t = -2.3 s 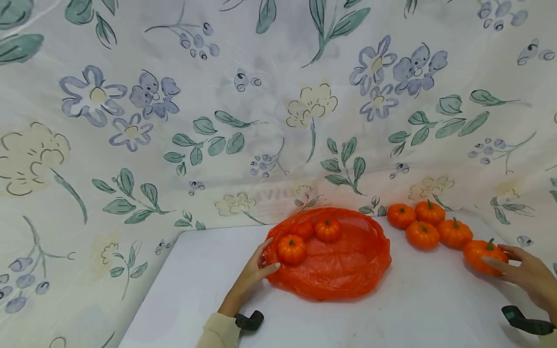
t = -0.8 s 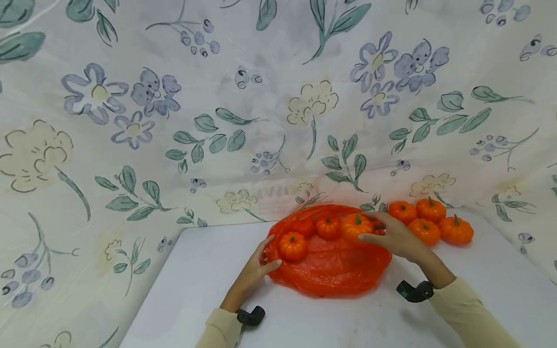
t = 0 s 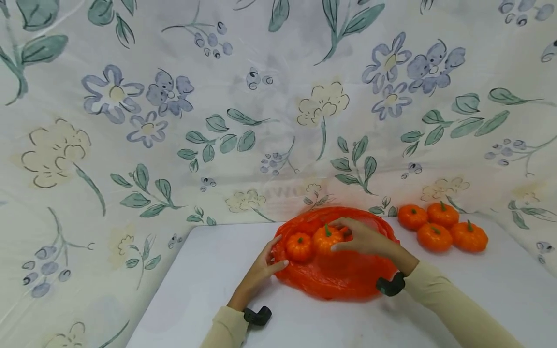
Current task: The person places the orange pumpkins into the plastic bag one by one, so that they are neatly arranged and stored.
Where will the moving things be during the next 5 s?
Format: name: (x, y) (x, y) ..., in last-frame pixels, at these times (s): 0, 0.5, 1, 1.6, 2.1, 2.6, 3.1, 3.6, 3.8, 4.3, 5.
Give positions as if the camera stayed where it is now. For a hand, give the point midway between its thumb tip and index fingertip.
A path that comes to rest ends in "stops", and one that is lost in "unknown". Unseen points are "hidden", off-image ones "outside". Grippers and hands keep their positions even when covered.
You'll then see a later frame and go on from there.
small orange pumpkin: (328, 241) (324, 255) (318, 265) stops
right hand: (315, 236) (310, 250) (305, 262) (302, 263) (303, 260) (329, 244) (376, 242) (425, 231) (439, 224) (465, 220) (448, 227)

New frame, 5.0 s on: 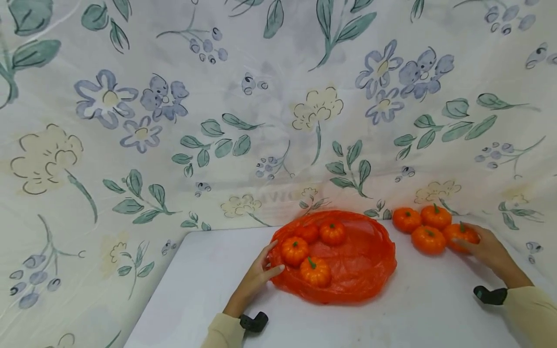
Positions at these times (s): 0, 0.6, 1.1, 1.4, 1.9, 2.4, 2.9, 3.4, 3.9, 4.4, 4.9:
small orange pumpkin: (461, 238) (461, 239) (472, 241) (470, 235) (433, 227) (395, 231) (364, 235) (343, 234) (330, 236) (325, 242) (323, 244)
right hand: (441, 229) (446, 231) (457, 231) (456, 227) (417, 223) (377, 229) (349, 233) (327, 232) (313, 234) (307, 238) (306, 241)

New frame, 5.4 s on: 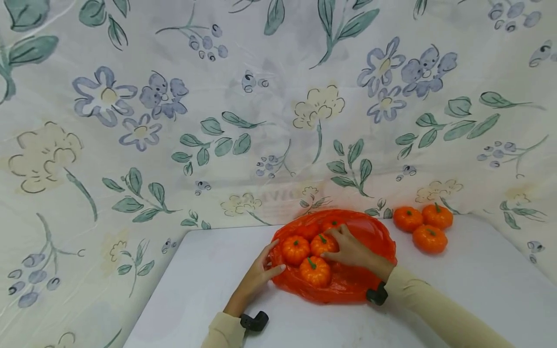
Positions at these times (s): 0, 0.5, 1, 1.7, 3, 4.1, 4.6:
right hand: (308, 243) (307, 244) (313, 239) (357, 215) (413, 233) stops

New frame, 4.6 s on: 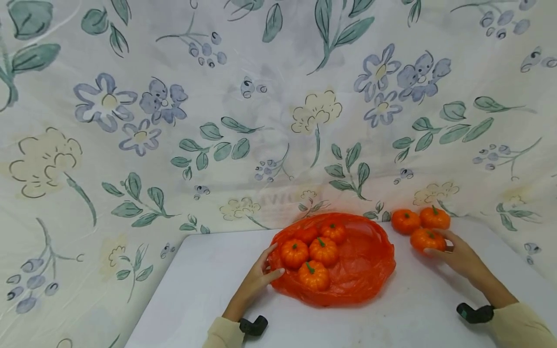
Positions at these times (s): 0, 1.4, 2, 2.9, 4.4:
small orange pumpkin: (427, 242) (378, 232) (354, 236) (359, 241) (360, 238)
right hand: (412, 237) (362, 231) (339, 234) (344, 237) (348, 238)

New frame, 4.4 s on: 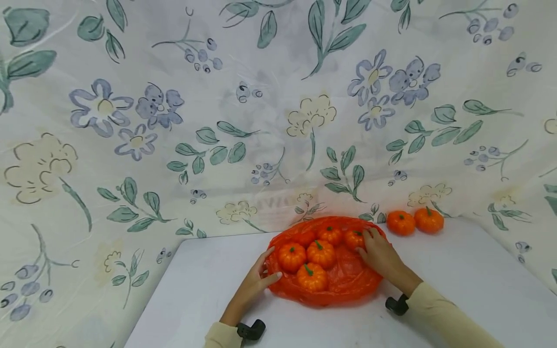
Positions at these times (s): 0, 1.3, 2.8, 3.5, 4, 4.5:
small orange pumpkin: (428, 220) (428, 220) (431, 218) (434, 218) (428, 220) (409, 225)
right hand: (344, 240) (409, 207) (415, 215) (419, 216) (410, 217) (390, 223)

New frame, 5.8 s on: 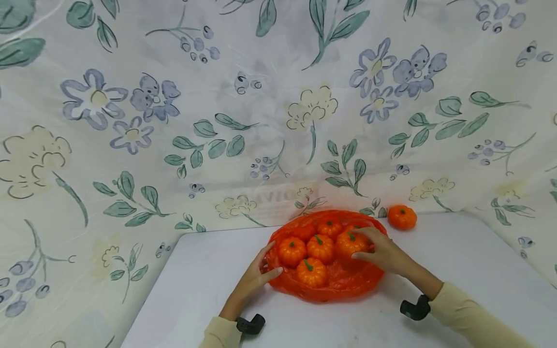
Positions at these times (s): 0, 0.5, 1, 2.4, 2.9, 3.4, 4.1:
right hand: (336, 242) (336, 248) (336, 250) (351, 233) (375, 214) (385, 208) (386, 209)

